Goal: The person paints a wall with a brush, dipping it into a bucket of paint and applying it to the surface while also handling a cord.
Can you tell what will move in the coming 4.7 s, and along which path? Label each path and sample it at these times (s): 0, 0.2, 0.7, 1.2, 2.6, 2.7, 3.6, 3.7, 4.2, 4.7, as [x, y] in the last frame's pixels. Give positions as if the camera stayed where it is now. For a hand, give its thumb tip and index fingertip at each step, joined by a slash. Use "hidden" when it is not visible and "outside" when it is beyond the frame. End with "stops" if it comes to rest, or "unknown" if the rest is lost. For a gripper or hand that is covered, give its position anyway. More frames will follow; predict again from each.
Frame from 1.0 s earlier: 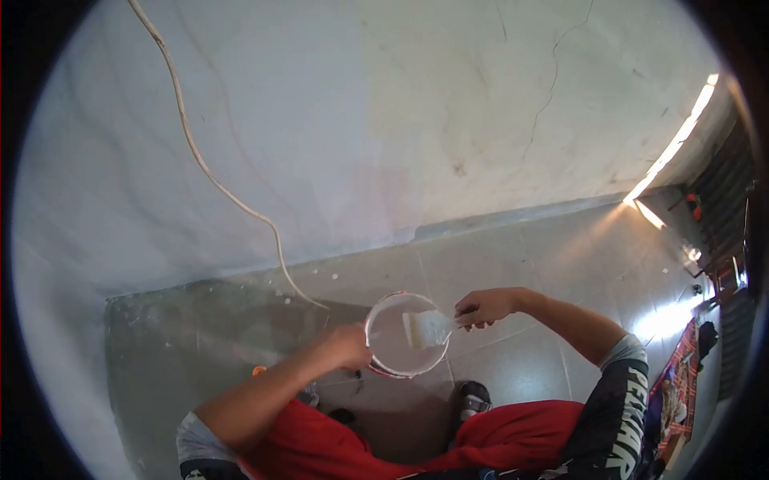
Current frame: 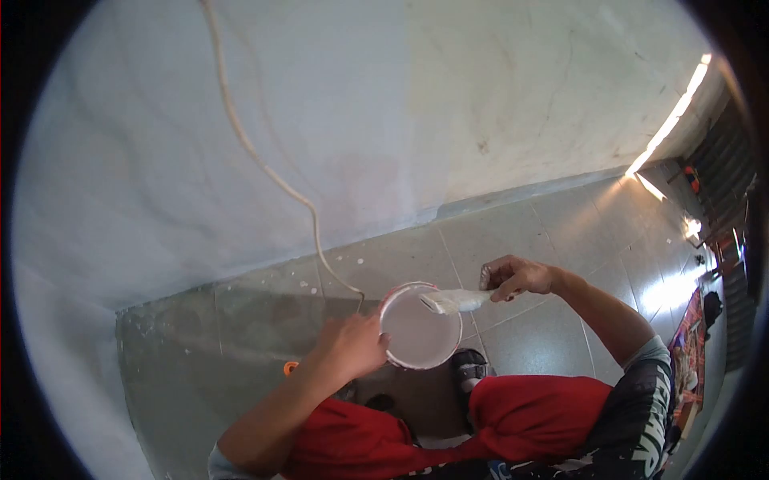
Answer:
white paint brush: [458, 300] [468, 255] [471, 206] [478, 164] [478, 175] [493, 139] [479, 140] [488, 119] [441, 218] [438, 227]
left hand: [387, 332]/[372, 323] [377, 347]/[368, 341] [350, 365]/[341, 357] [353, 349]/[339, 336] [357, 343]/[341, 334] [357, 342]/[341, 333] [355, 346]/[341, 334] [356, 345]/[341, 334] [352, 348]/[336, 335] [348, 353]/[332, 339]
right hand: [496, 297]/[491, 293] [505, 267]/[497, 264] [477, 224]/[479, 225] [484, 183]/[484, 188] [483, 187]/[487, 191] [500, 157]/[503, 162] [488, 158]/[490, 164] [497, 144]/[498, 150] [444, 227]/[448, 230] [440, 234]/[442, 236]

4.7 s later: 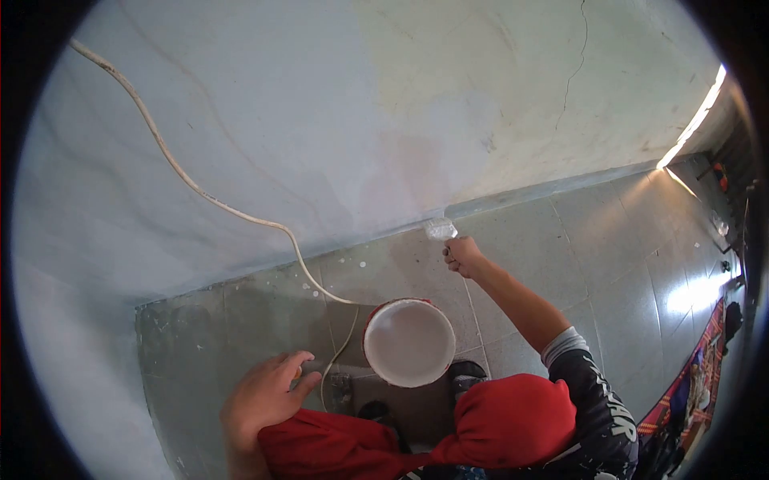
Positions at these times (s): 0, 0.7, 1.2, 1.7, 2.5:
white paint brush: [442, 230] [445, 239] [443, 227] [443, 217] [449, 178]
left hand: [317, 374]/[307, 357] [322, 366]/[312, 349] [324, 359]/[315, 344] stops
right hand: [444, 238]/[447, 240] [449, 249]/[451, 250] [447, 241]/[448, 242] [447, 230]/[449, 232] [458, 201]/[460, 204]

